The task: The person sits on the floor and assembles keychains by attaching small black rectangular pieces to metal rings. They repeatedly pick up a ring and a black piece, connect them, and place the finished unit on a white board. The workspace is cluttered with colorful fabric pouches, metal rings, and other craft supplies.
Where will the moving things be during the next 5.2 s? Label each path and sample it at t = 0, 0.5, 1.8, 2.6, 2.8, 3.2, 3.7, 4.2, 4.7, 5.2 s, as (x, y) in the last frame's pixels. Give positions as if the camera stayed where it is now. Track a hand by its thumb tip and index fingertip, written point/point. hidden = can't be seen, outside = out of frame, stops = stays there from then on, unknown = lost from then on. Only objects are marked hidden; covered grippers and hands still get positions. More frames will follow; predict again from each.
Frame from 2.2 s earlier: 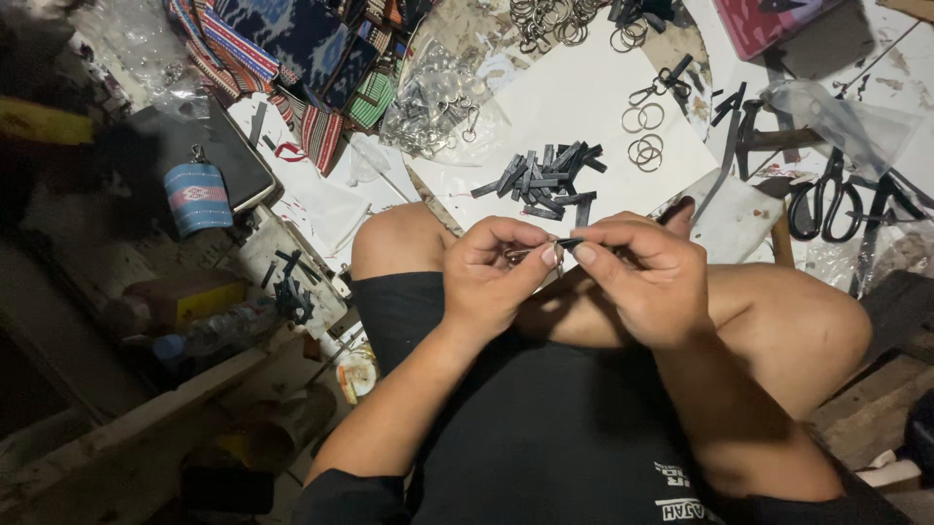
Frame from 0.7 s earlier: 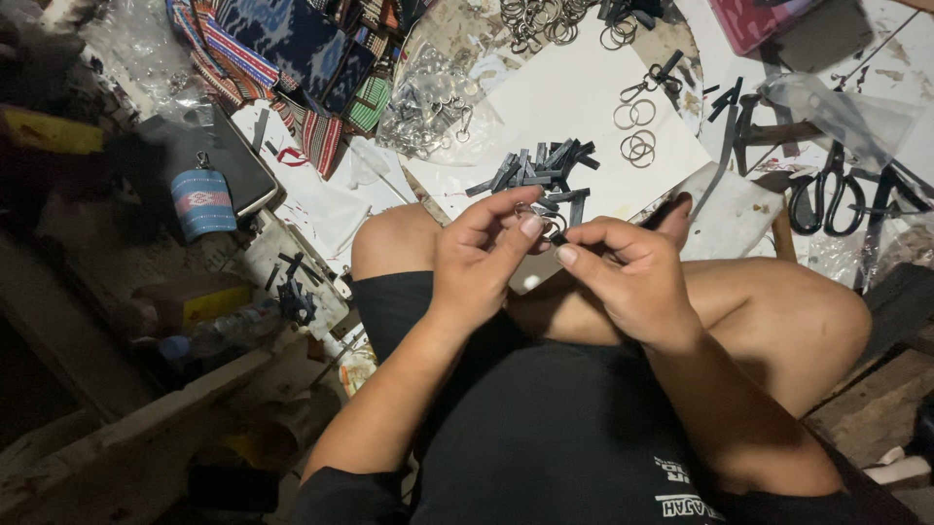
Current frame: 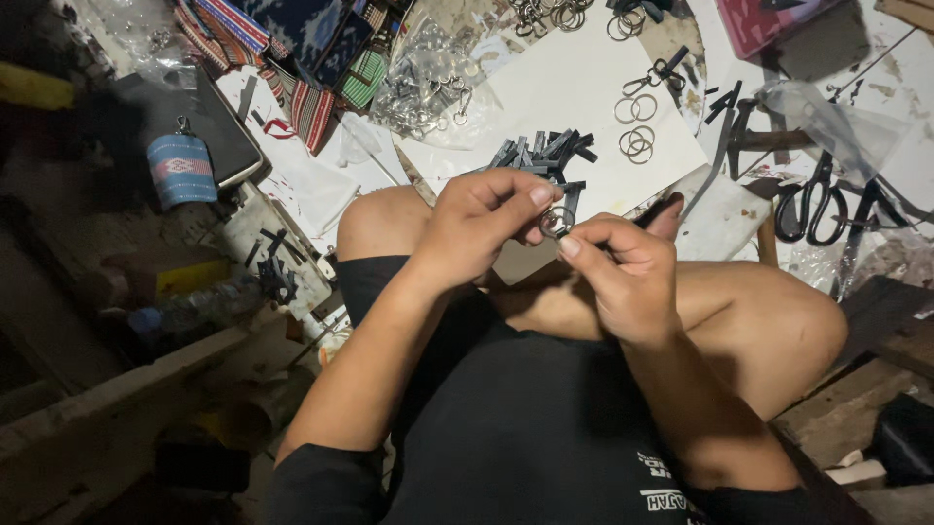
key ring with clasp and black strip: (556, 220) (573, 193) (558, 190) (557, 194) (559, 198) (561, 197) (620, 197) hidden hidden hidden
left hand: (543, 191)/(553, 193) (564, 202)/(554, 192) (551, 187)/(530, 152) (552, 191)/(532, 154) (552, 195)/(540, 156) (565, 210)/(547, 159) (536, 198)/(510, 149) (475, 190)/(458, 159) (443, 179)/(430, 154) (489, 151)/(490, 125)
right hand: (563, 240)/(567, 245) (575, 216)/(578, 216) (563, 210)/(564, 211) (567, 219)/(565, 218) (569, 221)/(565, 221) (571, 222)/(569, 224) (631, 219)/(638, 208) (637, 222)/(640, 217) (634, 225)/(647, 218) (711, 190)/(710, 181)

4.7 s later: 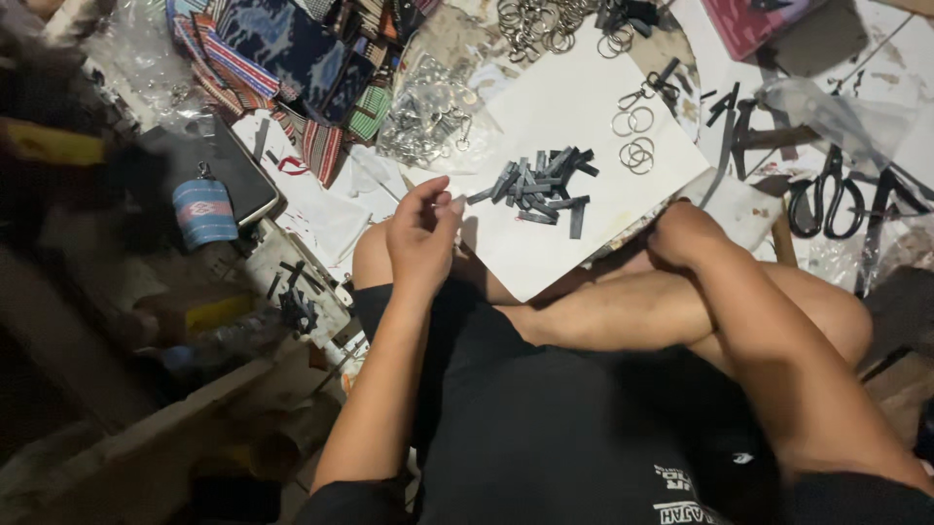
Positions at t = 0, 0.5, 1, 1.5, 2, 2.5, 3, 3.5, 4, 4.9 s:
left hand: (458, 206)/(444, 183) (500, 176)/(499, 152) (540, 220)/(541, 184) (557, 224)/(564, 201) (564, 222)/(563, 208) (564, 216)/(558, 206) (564, 212)/(558, 208) (555, 204)/(551, 196) (566, 218)/(571, 204) (566, 214)/(569, 214)
right hand: (649, 235)/(661, 227) (723, 197)/(721, 188) (573, 220)/(590, 203) (571, 218)/(583, 196) (576, 216)/(581, 194) (577, 219)/(585, 215) (586, 225)/(591, 231) (584, 228)/(598, 234) (584, 217)/(595, 202) (506, 207)/(476, 151)

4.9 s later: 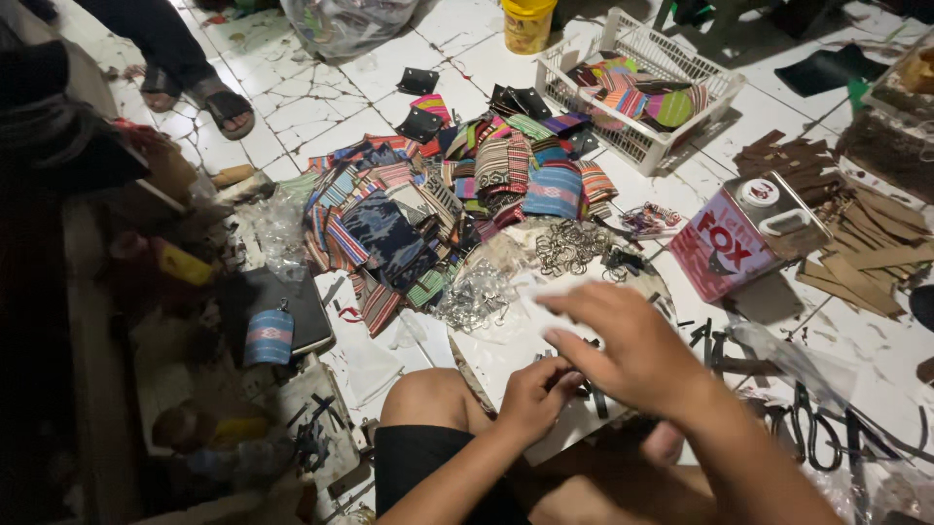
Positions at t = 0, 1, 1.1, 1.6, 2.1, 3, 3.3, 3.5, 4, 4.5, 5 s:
small black rectangular strip: (578, 382) (590, 386) (589, 389) (596, 392) (627, 379) (625, 381) (627, 384) (623, 383) (635, 385) (630, 379) (630, 371)
metal swivel clasp: hidden hidden hidden hidden hidden hidden hidden hidden (481, 301) (505, 317) (504, 318)
left hand: (579, 375)/(580, 376) (589, 392)/(586, 377) (590, 391)/(586, 380) (592, 403)/(587, 391) (561, 415)/(560, 409) (521, 334)/(522, 338) (502, 338)/(510, 328) (508, 330)/(511, 335) (485, 304)/(483, 297) (503, 323)/(499, 317) (503, 322)/(506, 309)
right hand: (549, 337)/(535, 302) (594, 392)/(597, 387) (593, 391)/(595, 386) (593, 403)/(597, 400) (633, 391)/(640, 388) (634, 393)/(634, 382) (636, 396)/(636, 385) (632, 396)/(633, 385) (640, 406)/(648, 385) (644, 393)/(645, 378) (646, 379)/(650, 364)

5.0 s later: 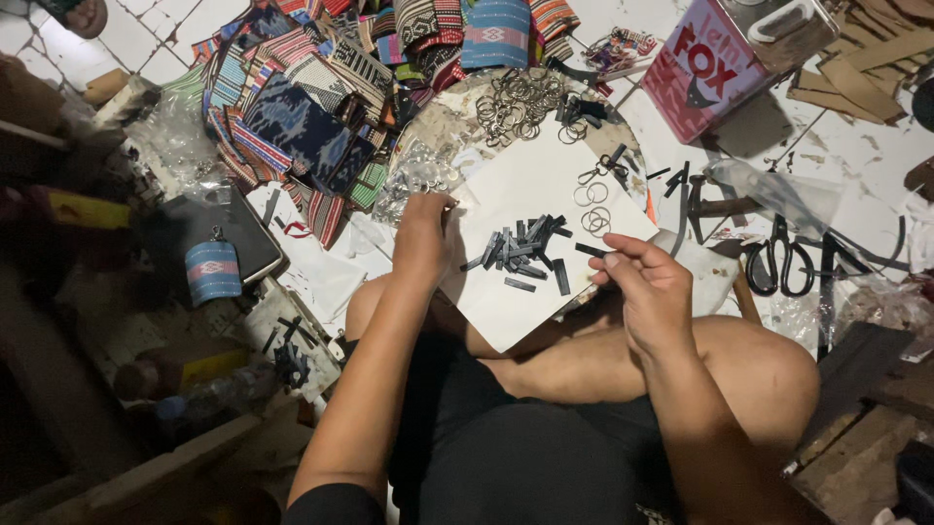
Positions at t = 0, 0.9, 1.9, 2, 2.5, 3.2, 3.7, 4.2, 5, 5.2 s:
small black rectangular strip: (591, 251) (567, 250) (564, 260) (565, 261) (551, 277) (549, 300) (553, 309) (553, 317) stops
metal swivel clasp: (452, 213) (542, 273) (546, 281) (540, 279) (534, 285) (549, 312) (551, 311) (550, 321) (529, 313) (530, 315)
left hand: (452, 217)/(453, 202) (536, 273)/(533, 258) (537, 285)/(540, 271) (532, 282)/(535, 269) (526, 283)/(533, 272) (538, 306)/(549, 293) (544, 307)/(547, 295) (544, 311)/(547, 302) (533, 309)/(528, 292) (533, 314)/(535, 299)
right hand: (608, 258)/(612, 240) (573, 258)/(570, 247) (575, 270)/(574, 257) (577, 272)/(573, 261) (569, 279)/(565, 266) (565, 304)/(566, 290) (565, 314)/(567, 298) (557, 314)/(561, 299) (551, 322)/(557, 320) (552, 326)/(561, 324)

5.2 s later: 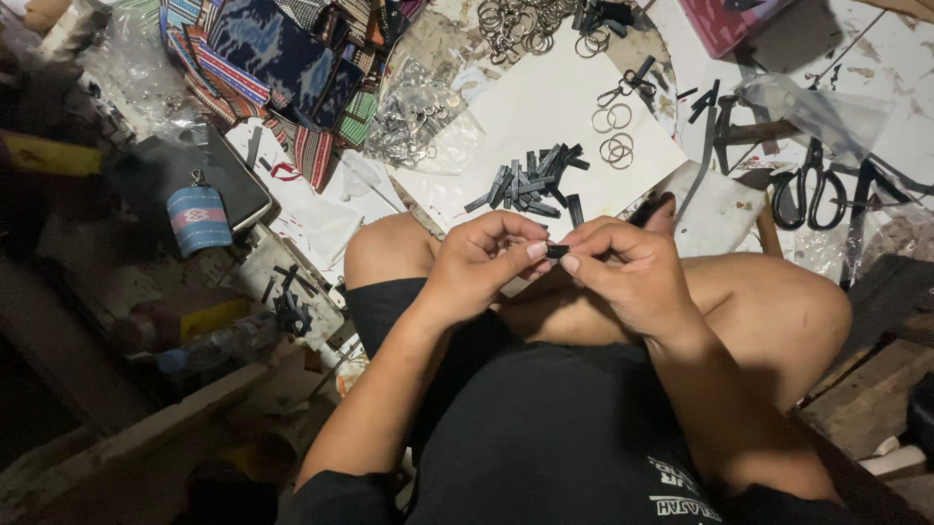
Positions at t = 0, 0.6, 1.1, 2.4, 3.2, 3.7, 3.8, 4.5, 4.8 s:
small black rectangular strip: (556, 251) (559, 243) (548, 247) (498, 217) (449, 215) (492, 203) (501, 201) (517, 242) (519, 245)
metal swivel clasp: (537, 251) (539, 239) (519, 246) (479, 227) hidden hidden hidden (487, 240) (486, 243)
metal split ring: hidden hidden hidden hidden hidden (589, 101) (583, 121) (520, 236) (518, 240)
left hand: (541, 249)/(542, 234) (534, 236)/(543, 219) (534, 251)/(531, 230) (486, 224)/(481, 213) (439, 225)/(437, 217) (484, 212)/(477, 202) (493, 210)/(485, 200) (512, 228)/(500, 215) (514, 230)/(502, 217)
right hand: (562, 262)/(572, 260) (567, 251)/(573, 249) (561, 256)/(562, 253) (635, 124)/(638, 114) (599, 64)/(596, 67) (612, 106)/(607, 108) (605, 126)/(606, 127) (522, 258)/(521, 254) (521, 260)/(517, 255)

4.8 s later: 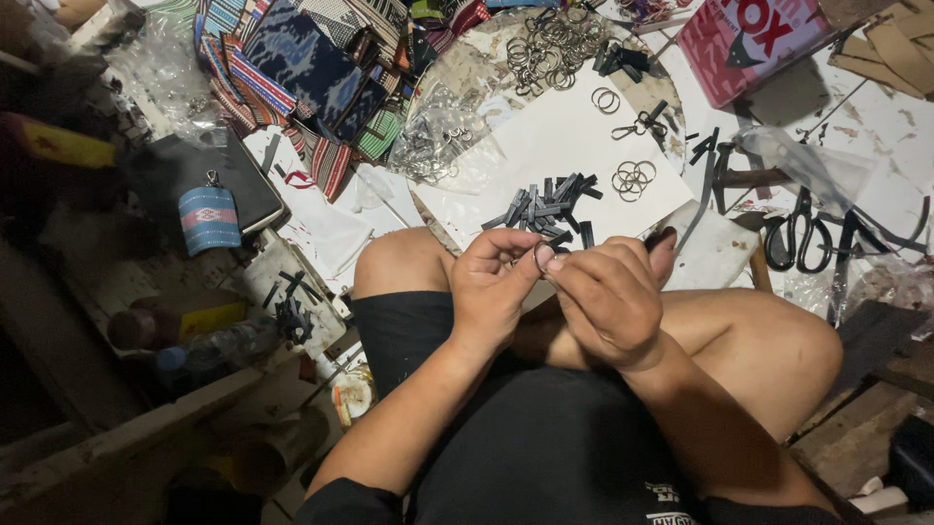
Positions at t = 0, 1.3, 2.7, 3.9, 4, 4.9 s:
small black rectangular strip: (546, 262) (572, 259) (575, 271) (576, 268) stops
metal swivel clasp: (511, 260) (525, 273) (535, 259) (561, 240) (562, 238) (562, 230)
metal split ring: (546, 258) (556, 272) (568, 276) (574, 253) stops
left hand: (539, 249)/(528, 236) (561, 266)/(544, 251) (557, 264)/(555, 237) (573, 251)/(564, 249) (570, 250)/(562, 249) (570, 240)/(564, 212)
right hand: (552, 275)/(549, 271) (575, 267)/(580, 249) (582, 282)/(585, 273) (572, 274)/(574, 271) (572, 272)/(577, 274) (572, 264)/(569, 272)

